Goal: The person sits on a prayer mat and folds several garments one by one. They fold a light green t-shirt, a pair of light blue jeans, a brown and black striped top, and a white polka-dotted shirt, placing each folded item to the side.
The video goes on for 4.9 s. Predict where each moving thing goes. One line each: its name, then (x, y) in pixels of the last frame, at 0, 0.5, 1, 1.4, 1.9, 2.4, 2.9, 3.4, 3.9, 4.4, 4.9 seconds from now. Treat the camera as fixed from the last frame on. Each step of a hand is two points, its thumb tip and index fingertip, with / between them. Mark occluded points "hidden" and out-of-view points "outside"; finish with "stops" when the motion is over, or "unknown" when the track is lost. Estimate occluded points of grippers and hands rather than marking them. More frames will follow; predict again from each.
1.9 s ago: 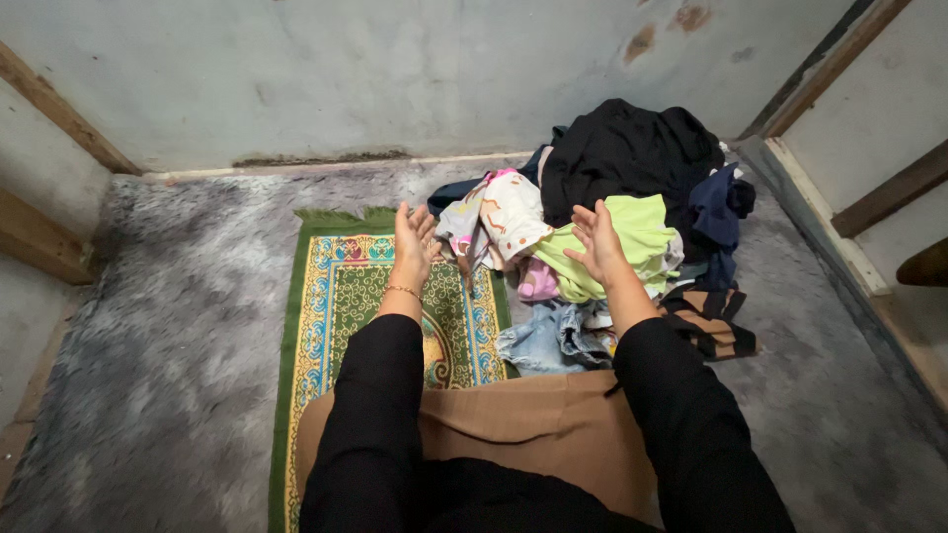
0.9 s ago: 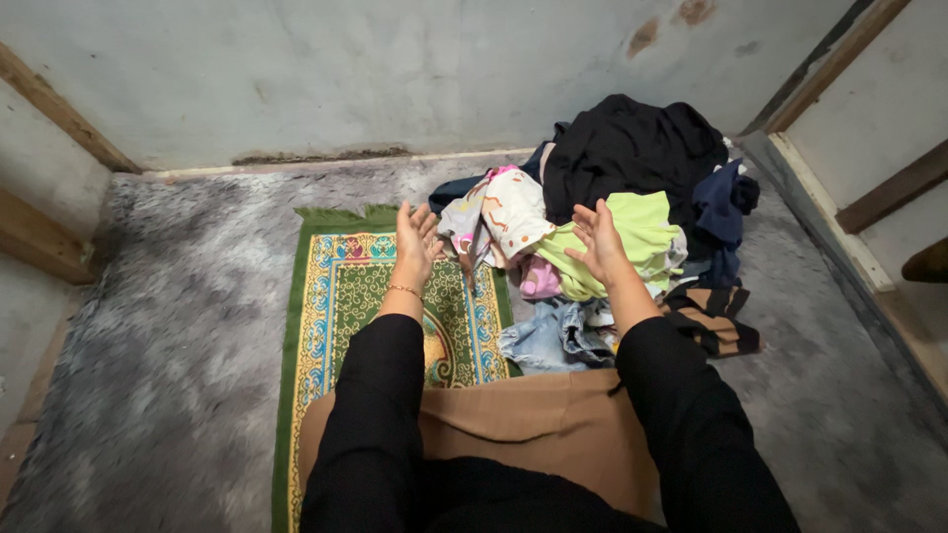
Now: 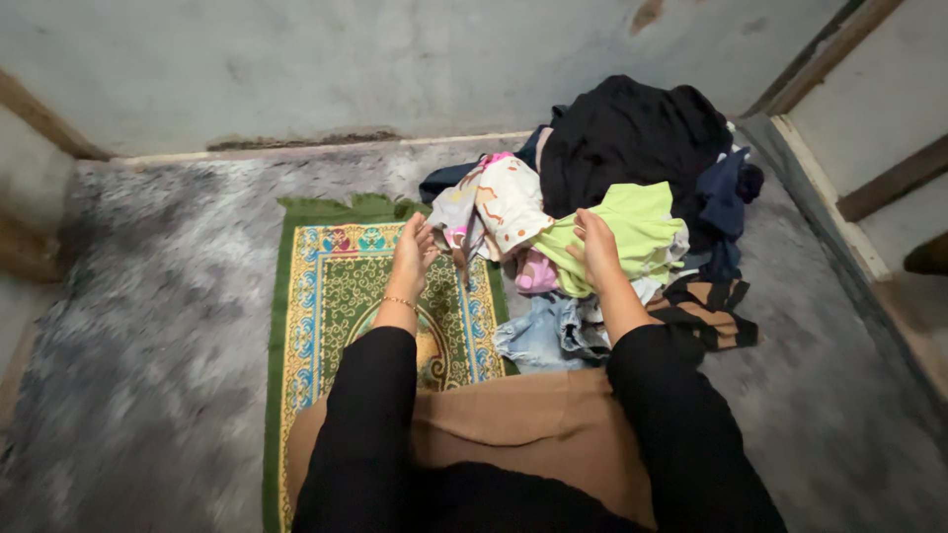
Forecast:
light green t-shirt: (622, 235) (627, 237) (607, 239) (597, 246) (481, 317) (418, 303) (435, 337) (444, 324) (411, 326) (379, 320) (380, 316)
left hand: (415, 216)/(424, 216) (494, 252)/(493, 244) (534, 272)/(529, 258) (581, 260)/(566, 230) (461, 233)/(472, 239) (369, 255)/(383, 251) (386, 290)/(397, 287) (428, 336)/(425, 328) (383, 319)/(399, 317) (374, 308)/(399, 304) (358, 317)/(365, 310)
right hand: (585, 214)/(577, 212) (668, 237)/(704, 229) (631, 239)/(633, 242) (595, 216)/(603, 210) (487, 247)/(497, 232) (467, 260)/(470, 253) (476, 269)/(453, 272) (491, 279)/(477, 274) (460, 293)/(448, 293) (426, 303)/(430, 296) (453, 300)/(448, 301)

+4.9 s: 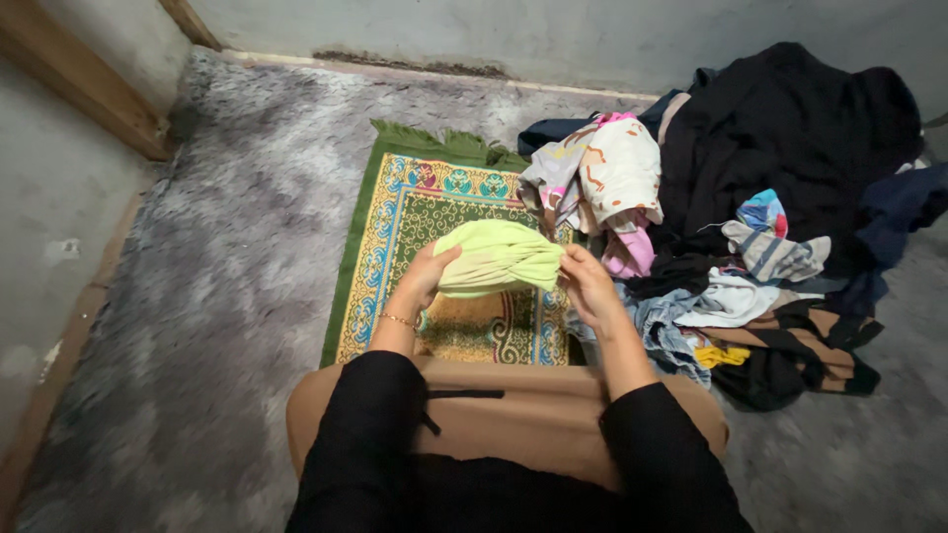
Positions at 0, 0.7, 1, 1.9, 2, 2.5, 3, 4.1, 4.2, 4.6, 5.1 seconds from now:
light green t-shirt: (498, 258) (529, 277) (514, 267) (531, 283) (521, 280) (474, 228) (494, 276) (509, 274) (504, 269) (504, 282) (537, 267)
left hand: (459, 248)/(465, 242) (492, 255)/(489, 255) (429, 229)/(437, 227) (454, 260)/(451, 241) (436, 256)/(434, 248) (368, 231)/(366, 210) (422, 287)/(421, 275) (460, 258)/(468, 241) (470, 259)/(475, 236) (477, 273)/(471, 228) (482, 342)/(475, 326)
right hand: (564, 255)/(557, 254) (566, 252)/(561, 249) (586, 263)/(584, 263) (584, 211)/(571, 216) (577, 210)/(572, 215) (601, 202)/(597, 197) (501, 300)/(503, 286) (551, 254)/(556, 248) (522, 264)/(521, 265) (493, 296)/(482, 275) (567, 204)/(569, 195)

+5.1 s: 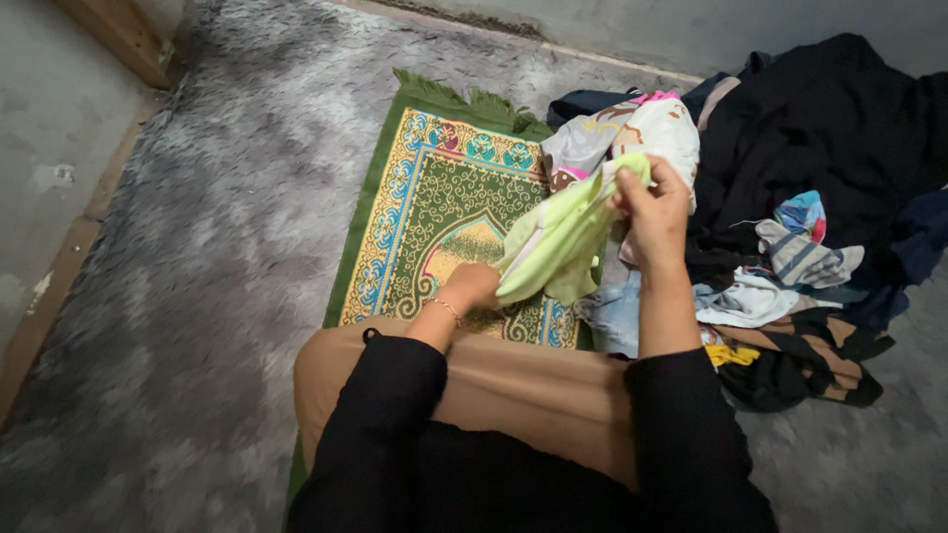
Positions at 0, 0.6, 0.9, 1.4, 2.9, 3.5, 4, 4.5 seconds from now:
light green t-shirt: (563, 237) (506, 224) (528, 234) (552, 210) (474, 227) (471, 232) (465, 227) (468, 224)
white, grey and pink patterned cloth: (637, 136) (637, 136) (637, 136) (637, 136) (637, 136) (637, 136) (637, 136) (615, 132)
left hand: (496, 308)/(490, 291) (510, 206)/(523, 185) (533, 223)/(546, 202) (459, 227)/(461, 203) (360, 238)/(357, 236) (384, 269)/(369, 262) (397, 274)/(397, 278) (392, 263)/(385, 260)
right hand: (617, 175)/(621, 166) (573, 229)/(562, 231) (519, 274)/(510, 250) (701, 168)/(718, 156) (454, 313)/(447, 303) (563, 305)/(577, 305) (562, 301)/(572, 302) (560, 215)/(572, 184)

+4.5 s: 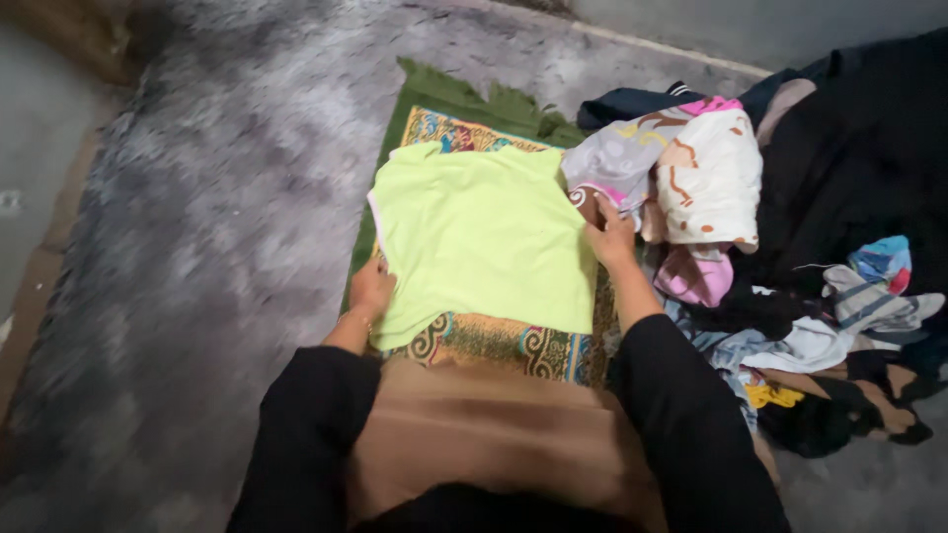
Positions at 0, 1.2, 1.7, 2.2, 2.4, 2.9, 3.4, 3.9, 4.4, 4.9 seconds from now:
light green t-shirt: (480, 240) (483, 244) (483, 245) (518, 209) (537, 197) (524, 163) (484, 223) (484, 248) stops
white, grey and pink patterned cloth: (678, 173) (753, 175) stops
left hand: (393, 277)/(385, 272) (385, 287)/(372, 300) (381, 289)/(374, 279) (344, 167)/(313, 139) (309, 114)/(269, 86) (276, 2)/outside (331, 282)/(338, 279) (370, 346)/(372, 345) (376, 304)/(371, 289) (357, 301)/(354, 292)
right hand: (581, 224)/(597, 191) (647, 280)/(651, 285) (605, 313)/(609, 312) (730, 201)/(737, 188) (788, 174)/(793, 158) (747, 117)/(769, 76) (615, 321)/(613, 314) (593, 359)/(590, 353) (564, 346)/(569, 336) (562, 350)/(567, 338)

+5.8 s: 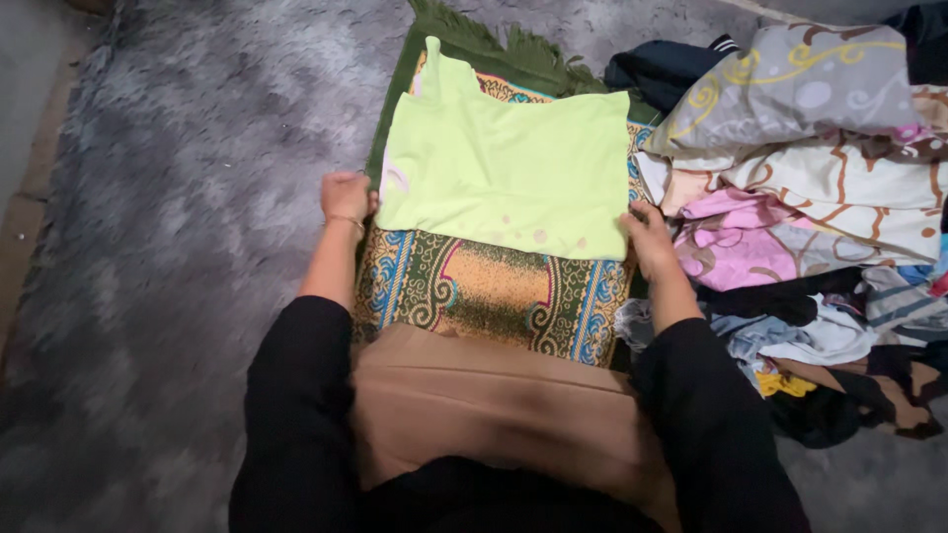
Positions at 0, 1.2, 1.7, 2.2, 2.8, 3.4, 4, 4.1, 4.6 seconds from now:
light green t-shirt: (507, 166) (500, 213) (512, 204) (515, 210) (500, 233) (500, 239) stops
left hand: (367, 180)/(364, 178) (370, 274)/(364, 268) (415, 127)/(396, 121) (423, 103)/(421, 100) (385, 178)/(378, 177) (364, 170)/(361, 172) (444, 207)/(446, 189) (442, 209)/(444, 189) (448, 209)/(433, 183)
right hand: (625, 217)/(632, 204) (614, 300)/(621, 277) (616, 156)/(617, 129) (622, 142)/(624, 133) (621, 242)/(620, 231) (631, 217)/(638, 204) (615, 252)/(622, 255) (615, 258)/(621, 264) (605, 282)/(619, 279)

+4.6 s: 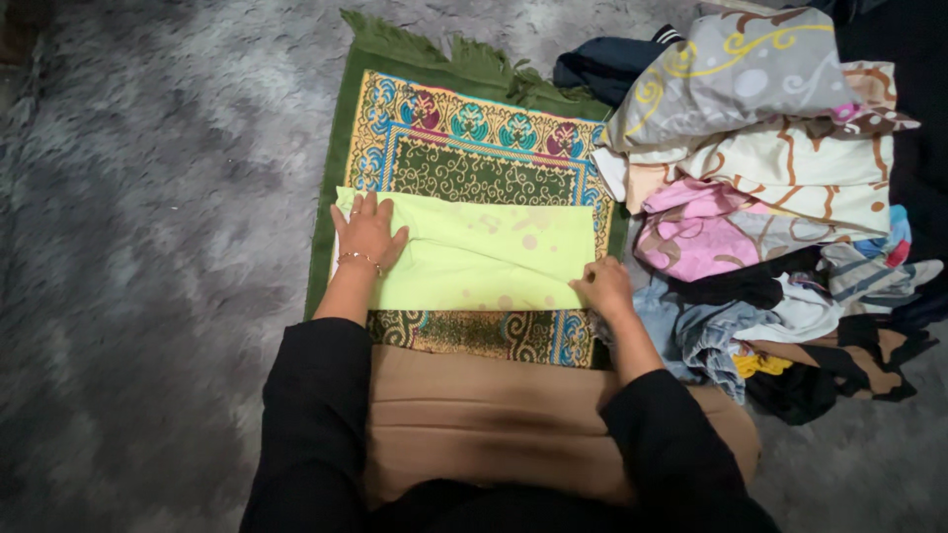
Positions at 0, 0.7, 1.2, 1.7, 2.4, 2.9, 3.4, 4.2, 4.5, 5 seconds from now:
light green t-shirt: (467, 255) (463, 252) (460, 245) (441, 248) (382, 243) (391, 246) (401, 243) (431, 180) (481, 99) (486, 204)
left hand: (404, 230)/(387, 204) (335, 201)/(327, 185) (506, 244)/(486, 205) (478, 227)/(474, 210) (350, 241)/(339, 200) (352, 283)/(322, 246) (357, 230)/(341, 207) (397, 127)/(389, 108) (417, 152)/(421, 137) (461, 256)/(471, 240)
right hand: (574, 284)/(587, 280) (580, 215)/(597, 203) (563, 261)/(581, 254) (519, 249)/(520, 220) (401, 243)/(397, 207) (428, 262)/(444, 220) (441, 238)/(444, 234) (500, 174)/(500, 168) (561, 154)/(555, 143) (528, 257)/(526, 233)

